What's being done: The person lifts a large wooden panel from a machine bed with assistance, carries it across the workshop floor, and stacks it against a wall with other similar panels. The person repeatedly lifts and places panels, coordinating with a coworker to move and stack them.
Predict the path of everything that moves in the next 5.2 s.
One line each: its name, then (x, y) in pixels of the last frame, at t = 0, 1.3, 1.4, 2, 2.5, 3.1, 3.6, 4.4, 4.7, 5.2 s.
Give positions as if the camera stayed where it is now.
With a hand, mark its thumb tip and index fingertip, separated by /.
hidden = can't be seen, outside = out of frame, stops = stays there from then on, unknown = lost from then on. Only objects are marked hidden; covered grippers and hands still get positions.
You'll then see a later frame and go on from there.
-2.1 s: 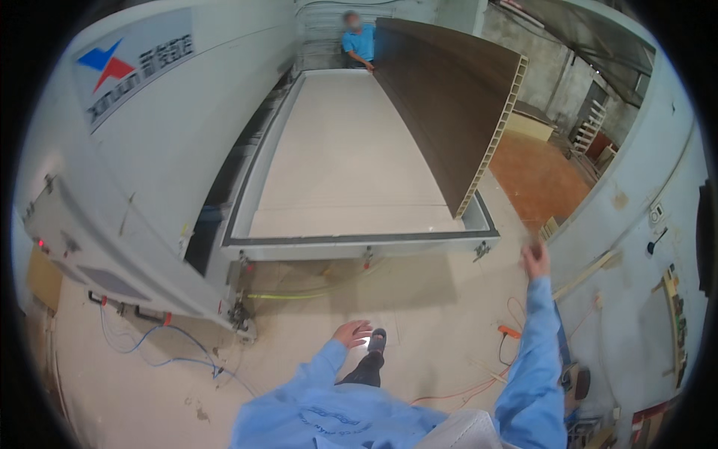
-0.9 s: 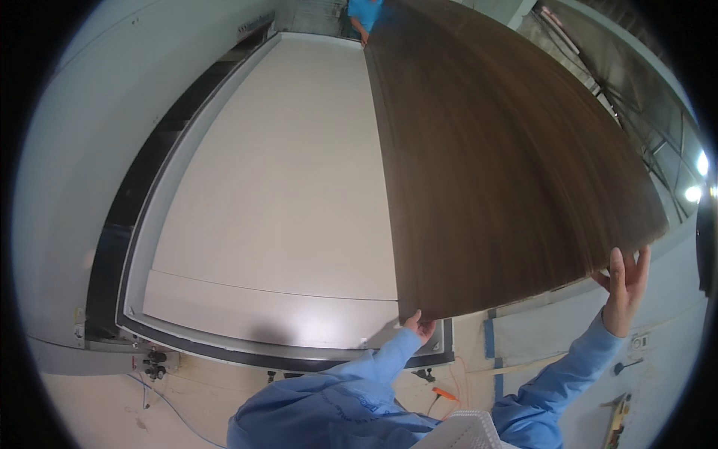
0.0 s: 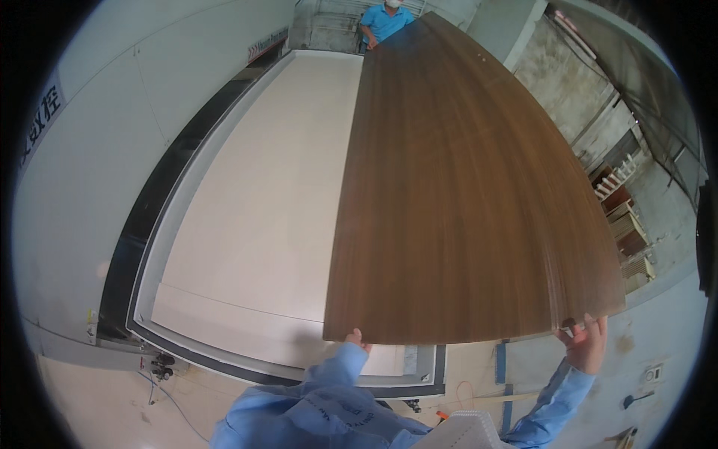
large brown wood-grain door panel: (449, 168) (285, 218) (284, 216) (284, 218) (293, 219) (298, 202) (298, 194) (300, 173) stops
left hand: (356, 329)/(361, 329) (221, 334)/(220, 333) (221, 333)/(220, 332) (207, 325)/(206, 326) (205, 327)/(201, 326) (202, 327)/(200, 328) (201, 326)/(199, 325) (201, 321)/(202, 323) stops
right hand: (591, 317)/(597, 297) (379, 351)/(377, 349) (379, 351)/(377, 348) (374, 354)/(371, 352) (376, 355)/(369, 352) (377, 359)/(372, 354) (372, 356)/(366, 354) (295, 154)/(322, 142) (259, 139)/(282, 128) (303, 158)/(309, 154)

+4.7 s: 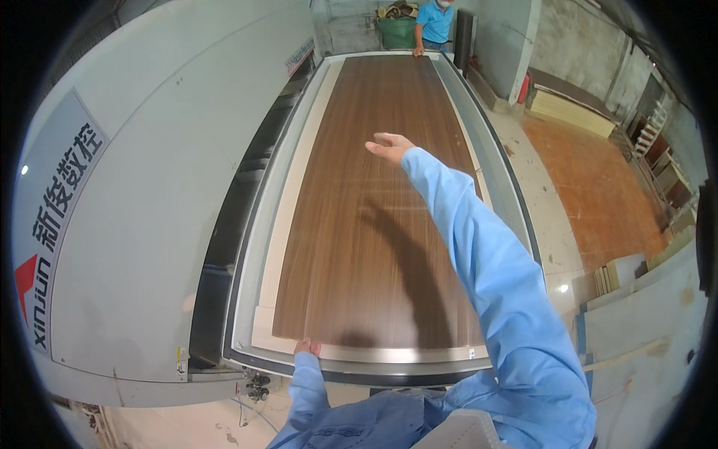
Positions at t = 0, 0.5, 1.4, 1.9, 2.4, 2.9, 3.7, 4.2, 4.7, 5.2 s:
large brown wood-grain door panel: (379, 174) (380, 173) (381, 172) (395, 187) stops
left hand: (306, 337)/(306, 338) (306, 338)/(307, 339) (307, 338)/(308, 338) (303, 341)/(306, 339) (318, 341)/(315, 340) (381, 360)/(382, 356) (400, 365)/(400, 361) (399, 367)/(400, 363) (402, 364)/(401, 360) (405, 363)/(404, 359)
right hand: (366, 145)/(379, 133) (410, 159)/(411, 154) (353, 146)/(361, 142) (477, 311)/(473, 311) (515, 349)/(513, 348) (515, 327)/(514, 323) (491, 168)/(491, 174) (477, 169)/(480, 171) (493, 179)/(495, 182) (494, 190)/(502, 177)

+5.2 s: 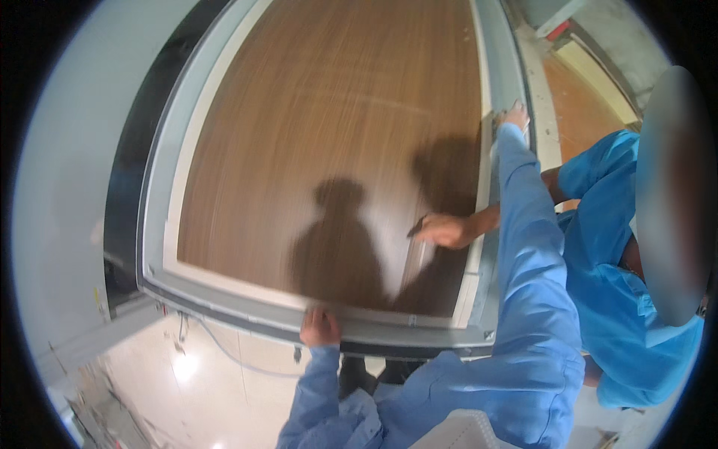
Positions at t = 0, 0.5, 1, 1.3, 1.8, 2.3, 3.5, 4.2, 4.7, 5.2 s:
left hand: (329, 314)/(328, 309) (341, 310)/(332, 293) (361, 316)/(361, 299) (396, 319)/(401, 304) (275, 285)/(263, 267) (248, 283)/(244, 267) (245, 282)/(244, 280) (245, 280)/(243, 281) (243, 281)/(243, 278) (239, 286)/(234, 273)
right hand: (503, 110)/(519, 100) (449, 268)/(450, 257) (439, 338)/(439, 335) (438, 338)/(439, 337) (440, 337)/(441, 334) (445, 338)/(446, 335) (450, 335)/(453, 329) (449, 338)/(449, 334) (448, 340)/(448, 336) (450, 332)/(450, 333)

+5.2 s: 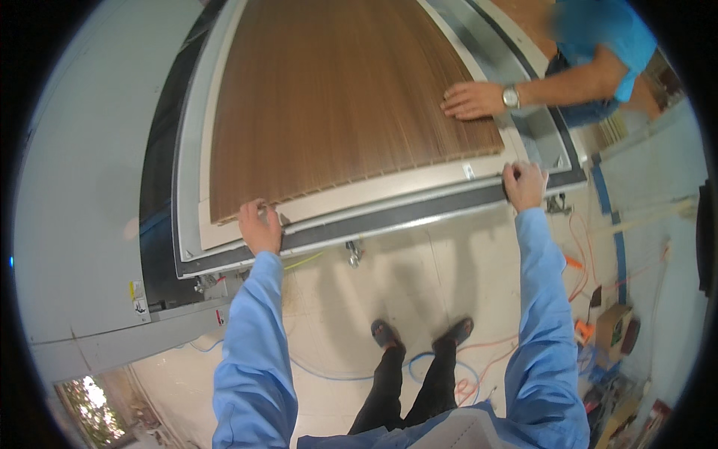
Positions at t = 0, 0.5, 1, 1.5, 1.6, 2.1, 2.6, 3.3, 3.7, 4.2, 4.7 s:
left hand: (270, 211)/(263, 200) (276, 211)/(270, 198) (281, 213)/(273, 198) (304, 91)/(295, 81) (306, 75)/(296, 67) (298, 63)/(288, 56) (288, 54)/(279, 50) (265, 58)/(258, 56) (259, 61)/(256, 56) (254, 62)/(254, 56) (239, 76)/(237, 71)
right hand: (510, 168)/(513, 175) (514, 168)/(515, 173) (514, 169)/(517, 173) (515, 175)/(517, 179) (515, 176)/(516, 181) (507, 176)/(512, 182) (516, 182)/(524, 192) (521, 189)/(530, 197) (519, 185)/(529, 196) (524, 191)/(530, 199) (520, 186)/(528, 195)

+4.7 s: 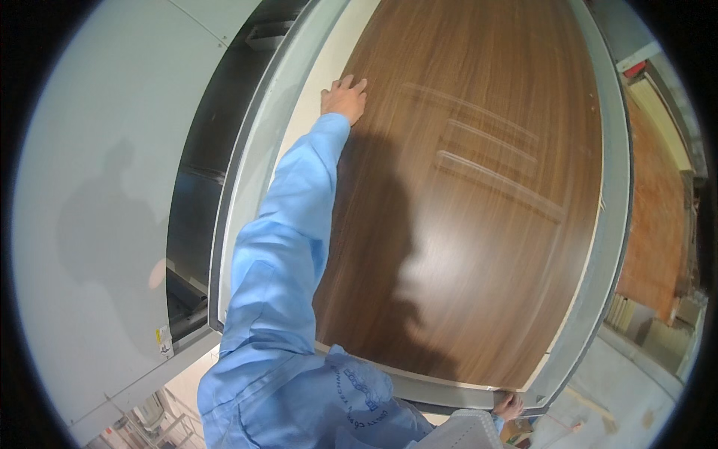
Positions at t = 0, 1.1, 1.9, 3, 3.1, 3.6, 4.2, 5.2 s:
large brown wood-grain door panel: (469, 139) (469, 139) (469, 139) (496, 121) (495, 121) (495, 119) (494, 119) (512, 108)
left hand: (362, 95)/(362, 80) (331, 276)/(324, 251) (344, 327)/(326, 307) (305, 292)/(300, 293) (304, 292)/(300, 294) (304, 294)/(302, 295) (306, 293)/(304, 293) (301, 296)/(309, 286)
right hand: (511, 394)/(511, 395) (514, 390)/(515, 389) (515, 386)/(528, 384) (521, 360)/(526, 362) (519, 359)/(523, 361) (513, 361)/(524, 361) (516, 363)/(525, 362) (512, 358)/(511, 351)

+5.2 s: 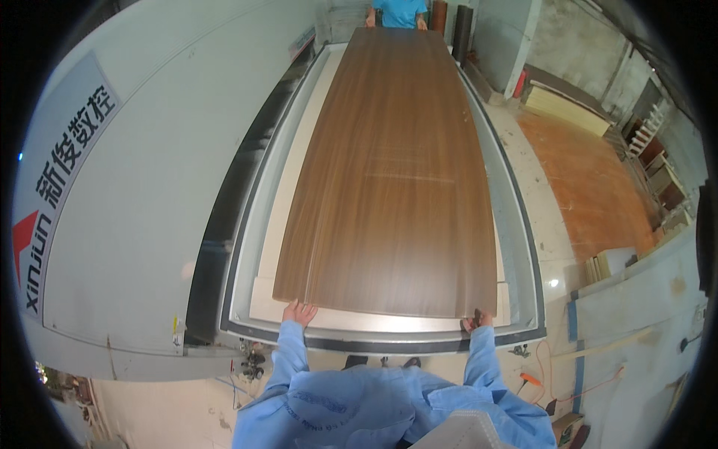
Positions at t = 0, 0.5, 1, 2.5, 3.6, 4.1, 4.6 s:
large brown wood-grain door panel: (393, 152) (416, 154) (472, 175) (602, 190) (614, 141) (605, 126) (596, 111)
left hand: (295, 299)/(301, 299) (293, 272)/(305, 272) (321, 254)/(321, 253) (550, 237)/(547, 237) (566, 146)/(564, 149) (570, 121)/(569, 124) (565, 106)/(563, 107)
right hand: (480, 309)/(480, 308) (484, 311)/(481, 307) (553, 305)/(549, 303) (597, 324)/(593, 323) (620, 236)/(616, 239) (613, 199)/(610, 203) (607, 175)/(604, 179)

